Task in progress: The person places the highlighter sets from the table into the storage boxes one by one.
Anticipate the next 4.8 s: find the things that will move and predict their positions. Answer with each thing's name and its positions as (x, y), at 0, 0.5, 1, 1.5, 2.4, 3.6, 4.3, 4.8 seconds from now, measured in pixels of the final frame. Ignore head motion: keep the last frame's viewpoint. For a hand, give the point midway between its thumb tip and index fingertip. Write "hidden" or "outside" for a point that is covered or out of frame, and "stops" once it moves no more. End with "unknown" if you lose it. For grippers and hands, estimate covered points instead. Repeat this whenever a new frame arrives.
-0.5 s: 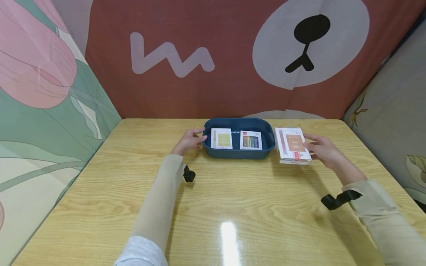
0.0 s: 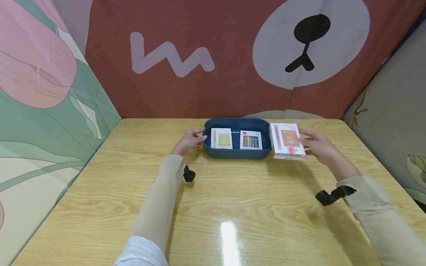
white and orange highlighter set box: (288, 140) (279, 138) (272, 136) (268, 134) (260, 133) (253, 133) (252, 136) (251, 138)
right hand: (301, 132) (292, 130) (286, 128) (281, 126) (273, 126) (264, 125) (263, 132) (262, 138)

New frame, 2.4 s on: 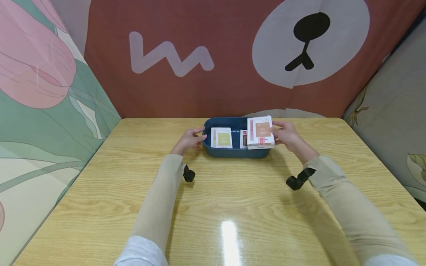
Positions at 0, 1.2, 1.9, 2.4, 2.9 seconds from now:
white and orange highlighter set box: (260, 132) (253, 132) (252, 135) stops
right hand: (273, 125) (264, 124) (263, 131) (262, 138) (262, 140)

